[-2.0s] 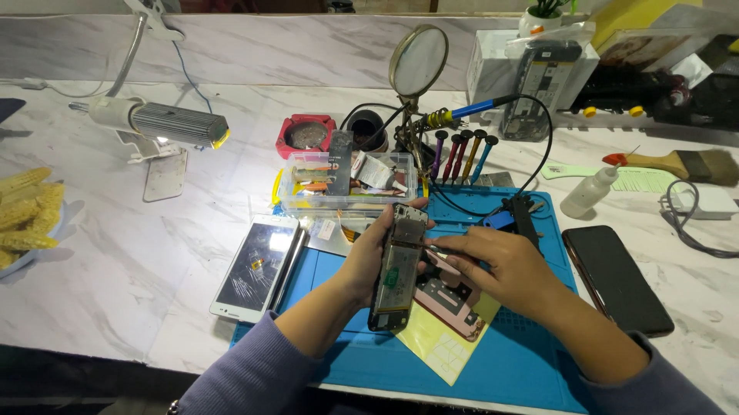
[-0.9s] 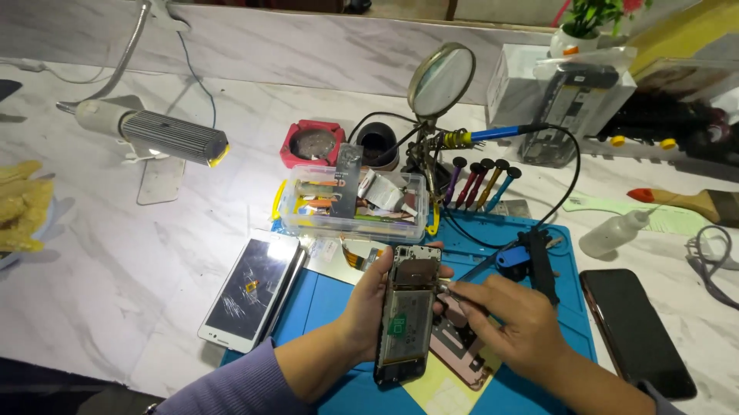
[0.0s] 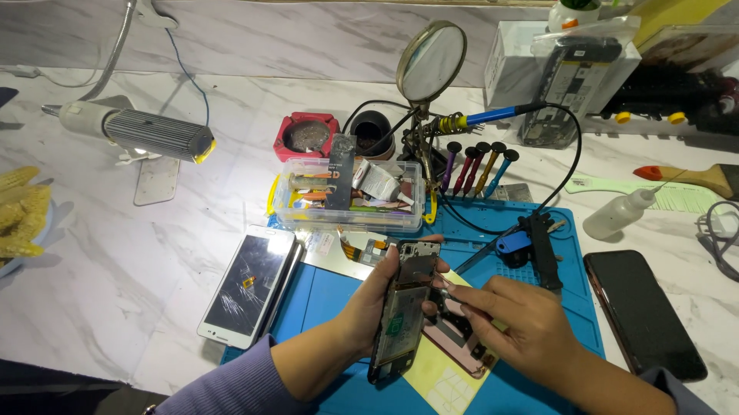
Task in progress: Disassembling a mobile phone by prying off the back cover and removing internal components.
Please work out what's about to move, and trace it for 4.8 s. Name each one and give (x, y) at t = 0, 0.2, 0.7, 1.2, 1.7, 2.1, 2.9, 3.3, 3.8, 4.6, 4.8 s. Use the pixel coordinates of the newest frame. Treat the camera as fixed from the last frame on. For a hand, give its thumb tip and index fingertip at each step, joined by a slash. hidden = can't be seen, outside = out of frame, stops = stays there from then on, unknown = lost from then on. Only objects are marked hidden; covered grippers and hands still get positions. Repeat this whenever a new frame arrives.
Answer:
opened smartphone with exposed battery: (404, 311) (405, 314) (403, 314) (404, 315) (405, 313) (420, 320) (446, 307) (394, 240) (395, 241) (385, 258) (360, 276)
dark precision screwdriver with silver tip: (462, 301) (461, 302) (466, 302) (467, 303) (469, 301) (485, 298) (505, 282) (491, 281) (490, 280) (485, 321) (479, 330)
left hand: (391, 246)/(441, 239) (391, 244)/(437, 240) (388, 237)/(439, 247) (388, 237)/(442, 246) (389, 240)/(440, 247) (416, 259)/(428, 235) (414, 261)/(430, 248) (346, 208)/(352, 192) (349, 209)/(354, 195) (359, 219)/(355, 197) (353, 207)/(381, 231)
right hand: (468, 311)/(455, 290) (468, 313)/(450, 290) (469, 311)/(449, 295) (471, 310)/(452, 296) (471, 308)/(452, 294) (473, 299)/(452, 292) (479, 279)/(465, 283) (484, 280)/(469, 281) (482, 283)/(467, 282) (478, 332)/(467, 329) (471, 339)/(461, 340)

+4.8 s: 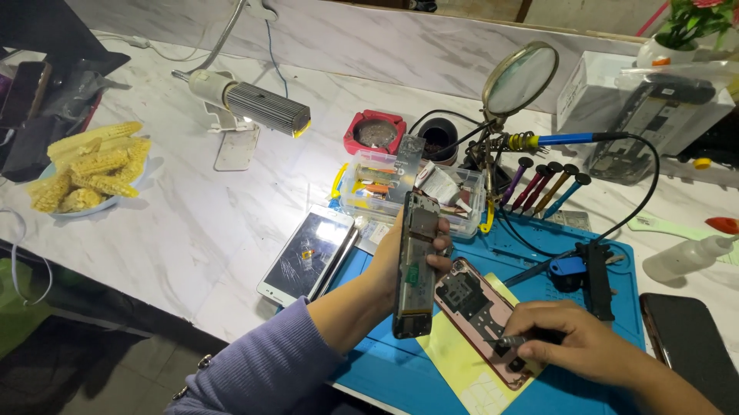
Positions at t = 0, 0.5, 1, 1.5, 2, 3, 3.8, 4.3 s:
opened smartphone with exposed battery: (417, 266) (435, 293) (465, 296) (470, 309) (466, 311) (462, 321) stops
dark precision screwdriver with silver tip: (527, 339) (529, 324) (538, 309) (524, 312) (521, 311) (521, 317) (527, 317) (529, 310)
left hand: (420, 202)/(444, 227) (429, 221)/(479, 253) (457, 251)/(484, 226) (450, 248)/(503, 236) (449, 249)/(505, 238) (482, 260)/(504, 252) (479, 258)/(502, 250) (475, 253)/(499, 249)
right hand: (517, 345)/(506, 346) (517, 331)/(500, 322) (530, 313)/(511, 291) (526, 322)/(510, 297) (525, 323)/(509, 298) (515, 308)/(520, 347) (516, 320)/(514, 286) (525, 320)/(516, 297)

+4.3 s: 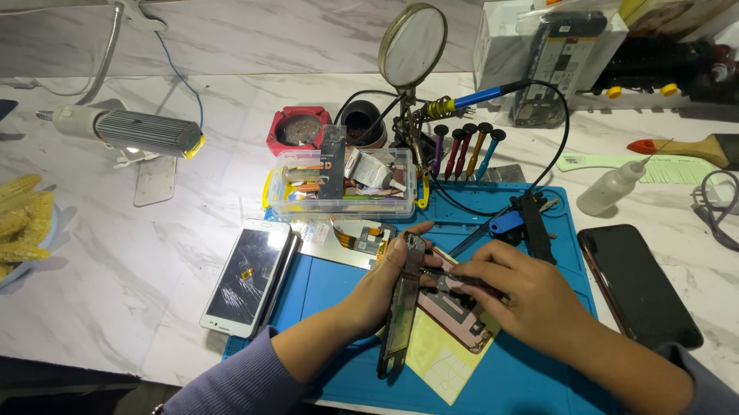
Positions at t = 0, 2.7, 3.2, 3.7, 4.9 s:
opened smartphone with exposed battery: (402, 305) (392, 292) stops
dark precision screwdriver with silver tip: (469, 280) hidden hidden (485, 246) (465, 277)
left hand: (401, 238)/(432, 225) (378, 222)/(417, 216) (379, 221)/(421, 222) (368, 221)/(431, 238) (370, 221)/(431, 236)

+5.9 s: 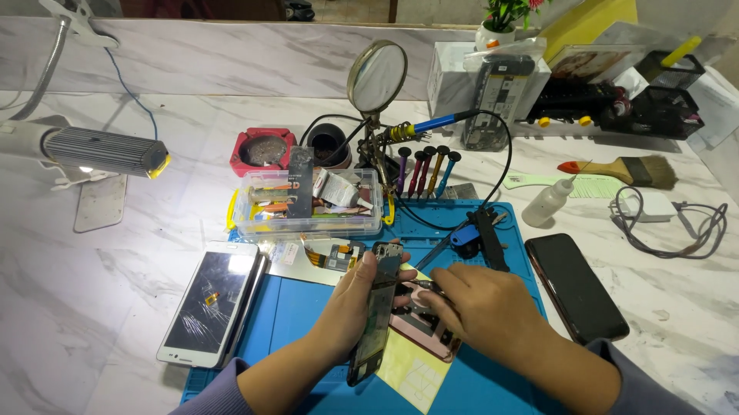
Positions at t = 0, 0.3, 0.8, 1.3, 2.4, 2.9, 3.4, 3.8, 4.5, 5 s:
left hand: (370, 253)/(406, 256) (371, 253)/(408, 264) (369, 250)/(406, 261) (375, 253)/(403, 268) (361, 242)/(407, 262) (361, 242)/(408, 260) (359, 242)/(404, 259) (355, 239)/(403, 259) (348, 234)/(408, 253) (348, 235)/(409, 254)
right hand: (433, 290)/(439, 288) (429, 304)/(426, 294) (432, 291)/(422, 277) (422, 299)/(434, 304) (435, 295)/(426, 280) (440, 297)/(424, 282) (438, 306)/(421, 285) (437, 298)/(418, 288) (440, 302)/(427, 285) (439, 301)/(426, 285)

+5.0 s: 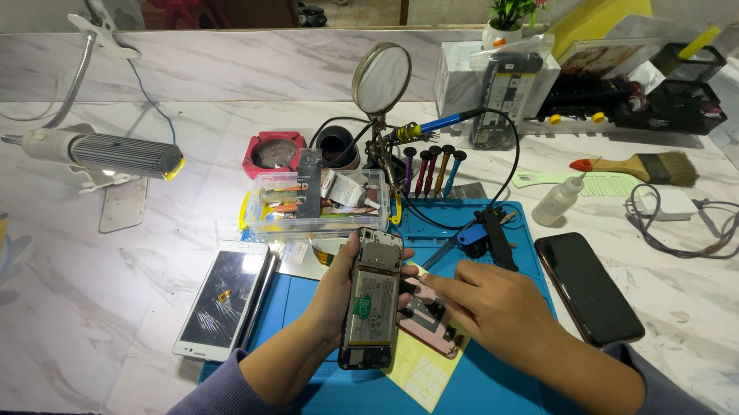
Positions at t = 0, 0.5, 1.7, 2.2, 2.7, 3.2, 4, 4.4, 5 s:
opened smartphone with exposed battery: (372, 300) (372, 301) (375, 310) (374, 315) (376, 311) (376, 311) (371, 311) (378, 318) (384, 308)
dark precision screwdriver with silver tip: (436, 290) (436, 290) (426, 290) (419, 300) (444, 291) (421, 302) (422, 297) (430, 295) (472, 285)
left hand: (352, 233)/(412, 251) (354, 235)/(411, 253) (373, 247)/(406, 255) (385, 252)/(410, 268) (374, 251)/(407, 257) (373, 247)/(408, 263) (372, 246)/(411, 267) (387, 255)/(415, 271) (362, 243)/(424, 258)
right hand: (443, 298)/(429, 282) (447, 299)/(429, 281) (424, 306)/(423, 276) (420, 302)/(433, 306) (432, 302)/(432, 282) (426, 305)/(427, 302) (427, 292)/(436, 307) (432, 303)/(436, 295) (452, 301)/(466, 256)

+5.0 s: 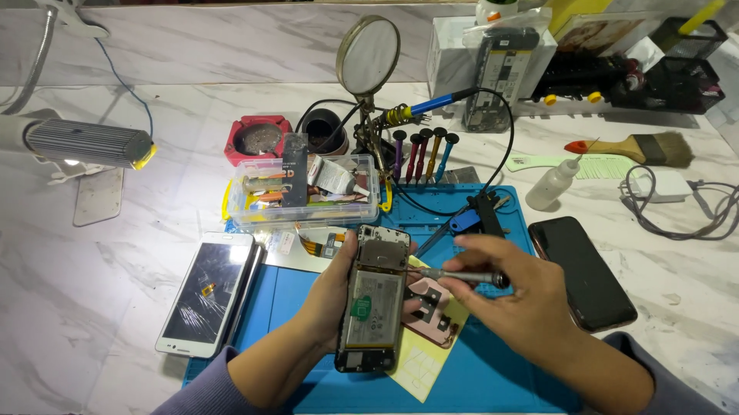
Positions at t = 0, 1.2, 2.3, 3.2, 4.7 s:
opened smartphone with exposed battery: (374, 300) (394, 334) (397, 341) stops
dark precision screwdriver with silver tip: (465, 276) (425, 277) (420, 281) (432, 286) (429, 289)
left hand: (350, 233)/(415, 247) (405, 290)/(413, 276) (429, 292)/(416, 287) (428, 292)/(436, 284) (438, 298)/(431, 295)
right hand: (445, 292)/(459, 245) (419, 290)/(422, 253) (419, 294)/(420, 273) (425, 291)/(430, 279) (426, 301)/(428, 290)

